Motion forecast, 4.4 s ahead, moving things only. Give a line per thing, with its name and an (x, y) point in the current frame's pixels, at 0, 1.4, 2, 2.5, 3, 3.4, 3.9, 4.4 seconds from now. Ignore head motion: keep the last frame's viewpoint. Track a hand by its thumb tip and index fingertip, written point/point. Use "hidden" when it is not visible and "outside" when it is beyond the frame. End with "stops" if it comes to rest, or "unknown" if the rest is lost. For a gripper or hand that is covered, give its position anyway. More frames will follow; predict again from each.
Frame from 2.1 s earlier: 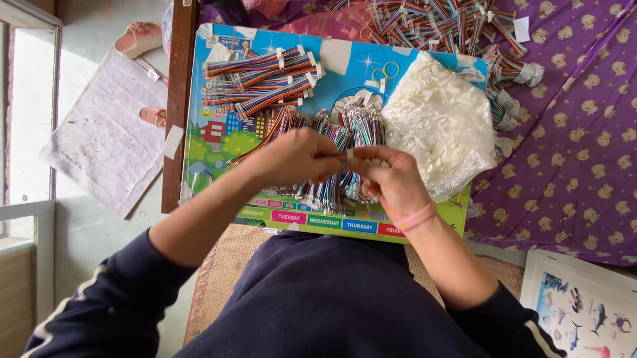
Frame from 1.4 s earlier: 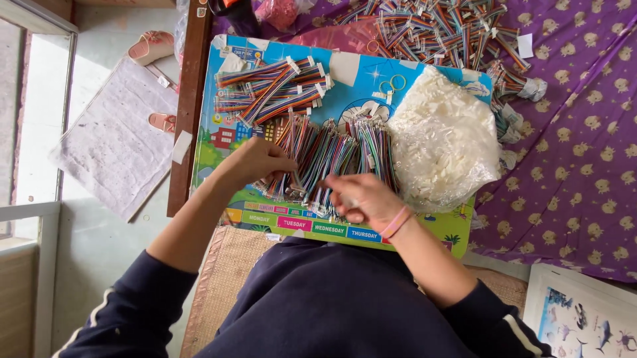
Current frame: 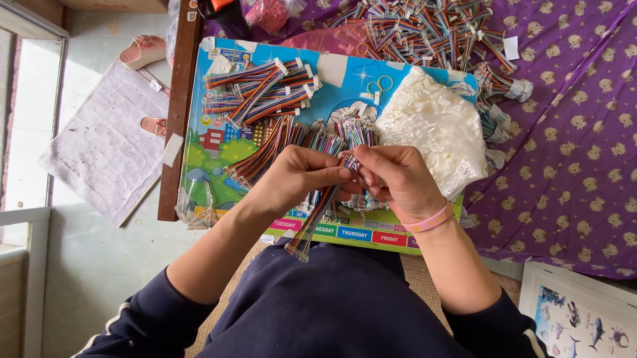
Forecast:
rainbow ribbon cable: (320, 209) (319, 198) (319, 202) (308, 197) (312, 212) (303, 212) (295, 203) (294, 202)
handful of small white connectors: hidden (382, 190) (382, 193) (383, 185) (373, 181) (378, 183) (388, 201) (389, 205)
left hand: (355, 174)/(353, 185) (353, 167)/(353, 172) (358, 174)/(359, 178) (341, 169)/(343, 174) (350, 205)/(351, 206) (345, 214)/(347, 213) (339, 203)/(341, 203) (343, 203)/(345, 204)
right hand: (357, 148)/(354, 169) (366, 144)/(366, 174) (360, 151)/(362, 174) (374, 168)/(355, 153) (352, 180)/(347, 173) (349, 195)/(341, 186) (361, 193)/(352, 189) (363, 194)/(354, 186)

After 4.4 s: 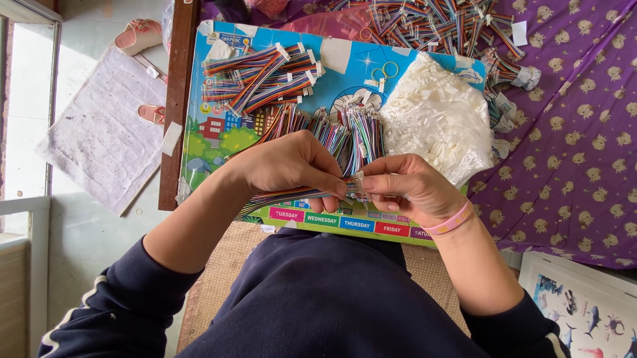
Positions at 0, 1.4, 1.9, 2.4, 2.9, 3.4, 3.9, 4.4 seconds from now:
rainbow ribbon cable: (295, 193) (294, 198) (294, 201) (301, 184) (314, 165) (319, 179) (272, 85) (272, 85)
handful of small white connectors: (392, 197) (392, 189) (385, 182) (379, 184) (384, 172) (386, 177) (397, 172) (360, 189)
left hand: (345, 195)/(347, 196) (345, 192)/(346, 198) (343, 193)/(341, 204) (336, 187)/(333, 202) (339, 159)/(331, 179) (343, 172)/(336, 189) (296, 157)/(280, 149) (278, 159)/(267, 161)
right hand: (366, 186)/(356, 178) (363, 183)/(356, 174) (348, 185)/(346, 180) (345, 186)/(340, 179) (352, 168)/(351, 161) (352, 180)/(353, 170) (387, 140)/(375, 148) (332, 162)/(327, 172)

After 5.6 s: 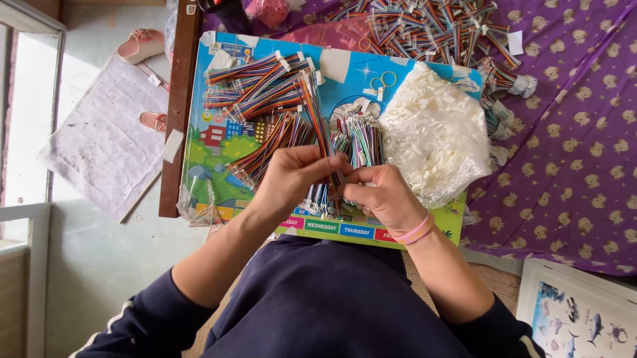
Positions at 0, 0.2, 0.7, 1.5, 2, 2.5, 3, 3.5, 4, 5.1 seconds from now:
rainbow ribbon cable: (320, 137) (319, 152) (333, 209) (327, 199) (325, 199) (323, 188) (320, 195) (312, 191) (311, 200) (296, 195)
handful of small white connectors: hidden hidden hidden hidden hidden (381, 173) (381, 186) (379, 186) (383, 182) (386, 197)
left hand: (335, 160)/(334, 171) (309, 102)/(315, 114) (372, 175)/(371, 185) (361, 166)/(362, 175) (363, 167)/(362, 177) (350, 163)/(355, 170) (355, 186)/(357, 194) (348, 178)/(349, 188) (353, 195)/(352, 204) (343, 194)/(343, 200)
right hand: (339, 189)/(339, 191) (342, 204)/(342, 205) (362, 145)/(359, 159) (365, 149)/(359, 158) (363, 148)/(361, 159) (377, 142)/(359, 139) (364, 162)/(355, 155) (360, 177)/(350, 164) (358, 178)/(354, 159) (365, 186)/(352, 174)

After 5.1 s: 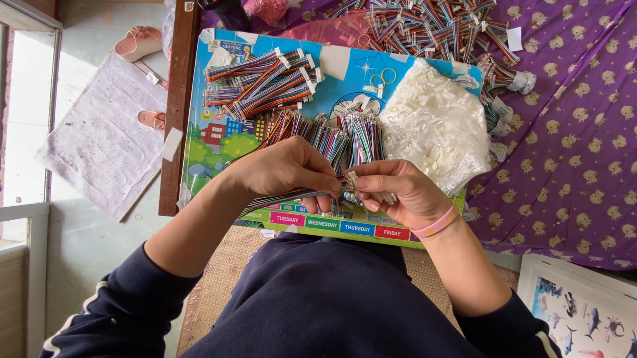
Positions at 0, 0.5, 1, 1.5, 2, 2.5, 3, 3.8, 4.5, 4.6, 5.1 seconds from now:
rainbow ribbon cable: (293, 195) (290, 195) (289, 193) (290, 195) (294, 199) (299, 194) (315, 177) (312, 176) (272, 112) stops
handful of small white connectors: (382, 196) (382, 190) (381, 187) (378, 183) (381, 180) (376, 182) (374, 177) (371, 174) (377, 182) (372, 183) (340, 207)
left hand: (340, 193)/(340, 199) (337, 195)/(336, 199) (337, 193)/(335, 198) (338, 194)/(336, 199) (340, 193)/(336, 203) (334, 189)/(333, 205) (342, 180)/(337, 196) (337, 174)/(332, 186) (296, 182)/(287, 182) (297, 181)/(287, 183) (292, 167)/(290, 178)
right hand: (362, 185)/(349, 173) (355, 184)/(345, 171) (356, 187)/(347, 172) (353, 188)/(348, 176) (354, 188)/(351, 179) (347, 190)/(347, 181) (351, 183)/(350, 175) (345, 177)/(346, 170) (363, 153)/(352, 157) (358, 151)/(347, 161) (317, 182)/(310, 191)

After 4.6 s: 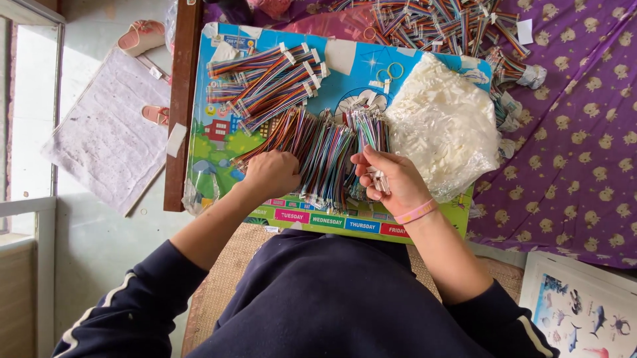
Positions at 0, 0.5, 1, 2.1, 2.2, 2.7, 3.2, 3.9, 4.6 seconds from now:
rainbow ribbon cable: hidden hidden hidden (314, 161) (315, 164) (322, 163) (325, 155) (325, 208) (329, 212)
handful of small white connectors: (378, 180) (346, 204) (354, 203) hidden hidden hidden hidden hidden hidden
left hand: (302, 177)/(292, 179) (298, 164)/(296, 175) (297, 170)/(294, 174) (307, 120)/(315, 124) (309, 112)/(321, 116) (324, 132)/(332, 148) (328, 130)/(336, 144) (367, 177)/(363, 189) (363, 186)/(358, 202)
right hand: (365, 147)/(354, 158) (323, 179)/(316, 187) (332, 179)/(323, 186) (329, 211)/(332, 224) (326, 215)/(332, 228) (332, 213)/(342, 226) (335, 209)/(349, 224) (364, 155)/(356, 153) (366, 154)/(364, 170)

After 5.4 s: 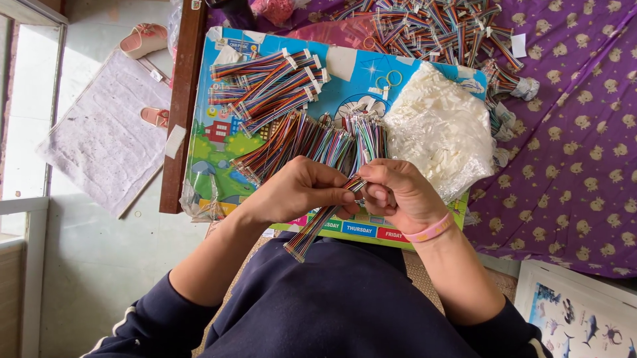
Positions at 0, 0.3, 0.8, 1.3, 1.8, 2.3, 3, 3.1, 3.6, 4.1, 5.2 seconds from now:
handful of small white connectors: (380, 200) (380, 199) (394, 177) (394, 179) (394, 181) (394, 183) (386, 191) (385, 192) (380, 196) (383, 198) hidden
left hand: (358, 199)/(354, 211) (358, 194)/(354, 208) (357, 191)/(355, 204) (358, 192)/(357, 201) (357, 192)/(357, 200) (359, 197)/(361, 204) (362, 195)/(360, 205) (360, 194)/(360, 204) (355, 188)/(355, 193) (351, 185)/(349, 188) (358, 190)/(356, 199)
right hand: (361, 170)/(369, 183) (363, 168)/(360, 178) (359, 165)/(358, 172) (363, 172)/(362, 170) (361, 171)/(360, 169) (362, 171)/(357, 175) (366, 173)/(358, 172) (365, 173)/(357, 172) (363, 162)/(361, 183) (363, 164)/(360, 175) (350, 157)/(354, 183)

